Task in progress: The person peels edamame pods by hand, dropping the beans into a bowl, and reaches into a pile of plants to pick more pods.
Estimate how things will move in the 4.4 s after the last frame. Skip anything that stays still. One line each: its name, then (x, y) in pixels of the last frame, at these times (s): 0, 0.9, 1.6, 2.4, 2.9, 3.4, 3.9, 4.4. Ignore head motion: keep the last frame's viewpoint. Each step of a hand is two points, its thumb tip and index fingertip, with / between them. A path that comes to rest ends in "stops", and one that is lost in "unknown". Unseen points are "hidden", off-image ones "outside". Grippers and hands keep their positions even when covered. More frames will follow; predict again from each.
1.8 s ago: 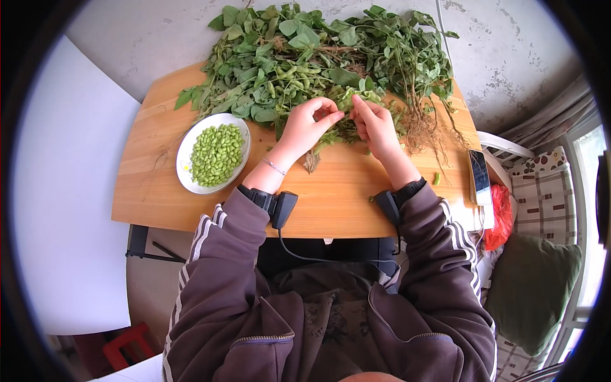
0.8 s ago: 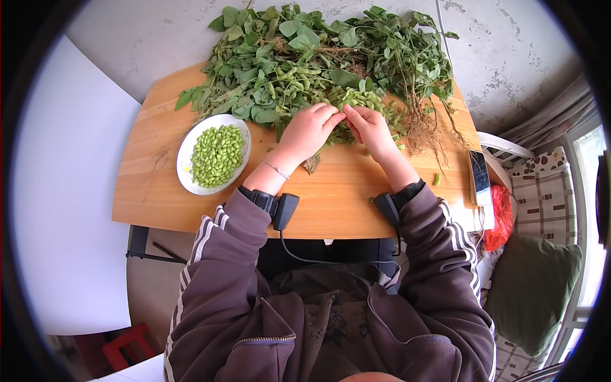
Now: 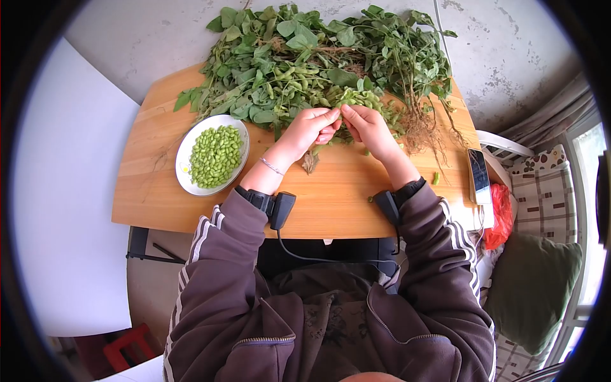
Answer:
left hand: (337, 109)/(337, 127) (334, 110)/(335, 101) (333, 113)/(333, 112) (335, 118)/(332, 117) (336, 113)/(336, 107) (333, 112)/(335, 108) stops
right hand: (344, 106)/(349, 127) (347, 104)/(342, 109) (342, 112)/(342, 111) (339, 119)/(343, 116) (345, 110)/(346, 112) (343, 110)/(344, 112) stops

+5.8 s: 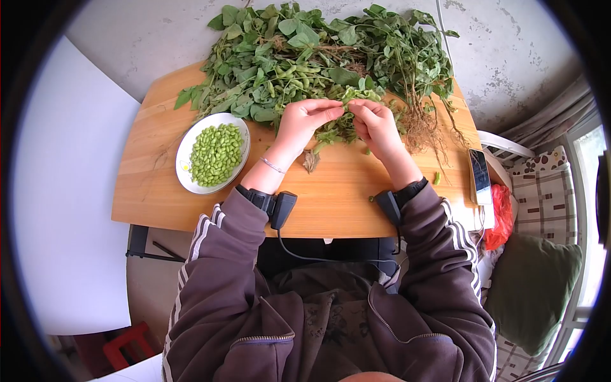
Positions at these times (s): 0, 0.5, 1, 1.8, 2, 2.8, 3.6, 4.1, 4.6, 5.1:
green edamame pod: (345, 105) (344, 105) (342, 103) (320, 93) (324, 90) (343, 103) (341, 103) (343, 103) (341, 102) (342, 108)
left hand: (339, 112)/(340, 104) (335, 106)/(340, 102) (333, 104)/(336, 102) (313, 96)/(320, 93) (319, 94)/(322, 86) (335, 110)/(337, 101) (337, 110)/(338, 98) (331, 106)/(336, 98) (333, 107)/(337, 104) (331, 108)/(338, 105)
right hand: (354, 105)/(348, 107) (353, 105)/(348, 105) (352, 105)/(346, 107) (368, 97)/(365, 99) (362, 98)/(359, 100) (350, 103)/(349, 101) (346, 109)/(345, 107) (354, 101)/(347, 103) (347, 105)/(343, 105) (349, 105)/(344, 105)

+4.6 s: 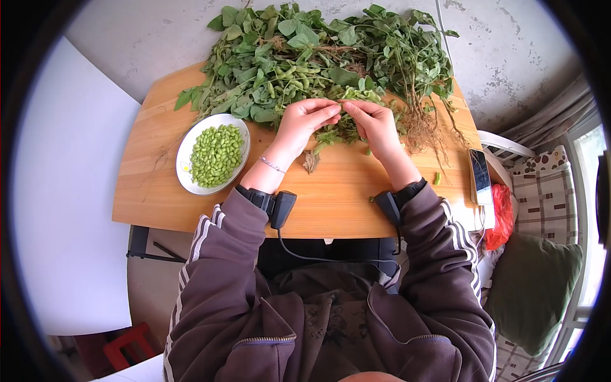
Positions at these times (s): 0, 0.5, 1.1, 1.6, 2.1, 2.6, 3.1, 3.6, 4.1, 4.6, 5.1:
left hand: (333, 108)/(337, 105) (331, 108)/(338, 106) (330, 108)/(336, 105) (329, 105)/(334, 104) (328, 105)/(330, 96) (331, 107)/(333, 97) (334, 111)/(336, 101) (333, 112)/(333, 104) (322, 102)/(324, 90) (325, 105)/(326, 93) (300, 85)/(323, 97)
right hand: (347, 106)/(343, 106) (349, 106)/(344, 106) (353, 100)/(347, 106) (347, 104)/(345, 112) (355, 100)/(347, 108) (342, 110)/(342, 111) (346, 109)/(345, 114) (345, 108)/(342, 112) (359, 101)/(350, 108) (356, 102)/(349, 110) (327, 137)/(337, 140)

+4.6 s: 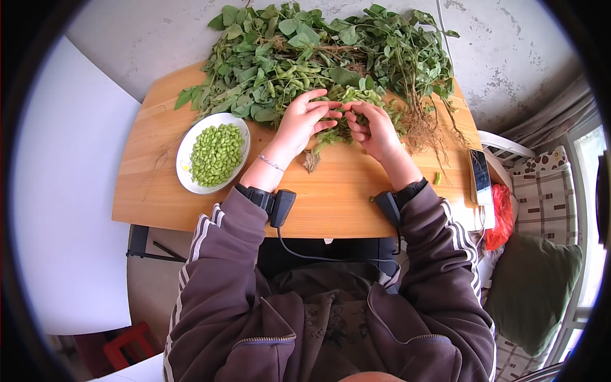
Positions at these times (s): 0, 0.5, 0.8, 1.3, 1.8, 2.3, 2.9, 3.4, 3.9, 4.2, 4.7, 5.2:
small green edamame pod: hidden (326, 149) (323, 153) (336, 110) (336, 100) (336, 107) (330, 100) hidden hidden hidden hidden hidden
handful of shelled edamame beans: hidden hidden hidden hidden hidden hidden hidden (364, 120) (250, 116) (222, 127) (211, 134) hidden
left hand: (326, 104)/(326, 93) (301, 85)/(323, 97) (301, 86)/(322, 102) (326, 95)/(333, 120) (325, 102)/(327, 101) (329, 106)/(330, 97) (326, 101)/(328, 96) (325, 102)/(326, 106) (323, 104)/(319, 106) (317, 100)/(317, 104) stops
right hand: (357, 102)/(350, 109) (328, 137)/(337, 140) (325, 154)/(335, 145) (341, 115)/(346, 110) (347, 109)/(349, 100) (341, 110)/(344, 108) (365, 98)/(358, 101) (357, 96)/(352, 102) (242, 94)/(236, 105) (214, 102)/(213, 111) (200, 127)/(192, 128) (189, 115)/(182, 129)

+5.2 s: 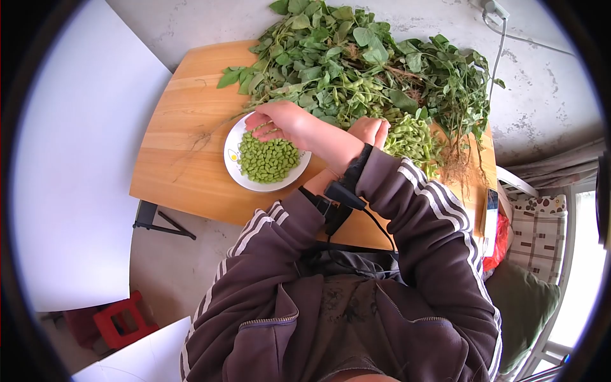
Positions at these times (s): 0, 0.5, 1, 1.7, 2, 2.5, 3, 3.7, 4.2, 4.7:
leafy edamame stalk with pods: (361, 92) (361, 92) (361, 92) (361, 92) (361, 92) (361, 92) (359, 92) (353, 79) (349, 58) (353, 33)
leafy edamame stalk with roots: (387, 69) (387, 69) (387, 69) (369, 68) (368, 59) (371, 42) (374, 62) stops
left hand: (386, 125)/(385, 126) (388, 125)/(379, 133) (391, 127)/(386, 135) (393, 125)/(386, 135) (392, 125)/(388, 133) (392, 125)/(386, 133) (389, 127)/(387, 128) (399, 138)/(395, 131) (399, 153)/(405, 135) (399, 149)/(400, 131)
right hand: (257, 109)/(246, 122) (255, 114)/(251, 125) (400, 94)/(396, 86) (381, 91)/(390, 90) (393, 68)/(400, 73) (405, 56)/(409, 59) (387, 99)/(388, 94) (399, 85)/(398, 82) (402, 67)/(405, 65) (411, 48)/(414, 46)

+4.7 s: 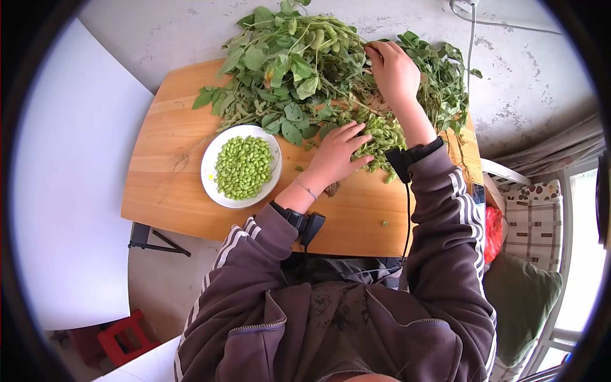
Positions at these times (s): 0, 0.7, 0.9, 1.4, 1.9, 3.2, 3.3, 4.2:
leafy edamame stalk with pods: (310, 43) (342, 41) (380, 31) (437, 21) (379, 56) (368, 104) stops
left hand: (369, 155)/(369, 136) (341, 113)/(319, 99) (341, 113)/(320, 98) (336, 109)/(319, 92) (351, 123)/(349, 114) (370, 159)/(359, 147) (368, 158)/(358, 146) (372, 142)/(366, 131)
right hand: (369, 49)/(373, 48) (402, 57)/(403, 62) (417, 57)/(417, 59) (431, 55)/(422, 53) (388, 100)/(392, 86) (379, 125)/(382, 120) (380, 127)/(384, 120) (378, 134)/(377, 121)

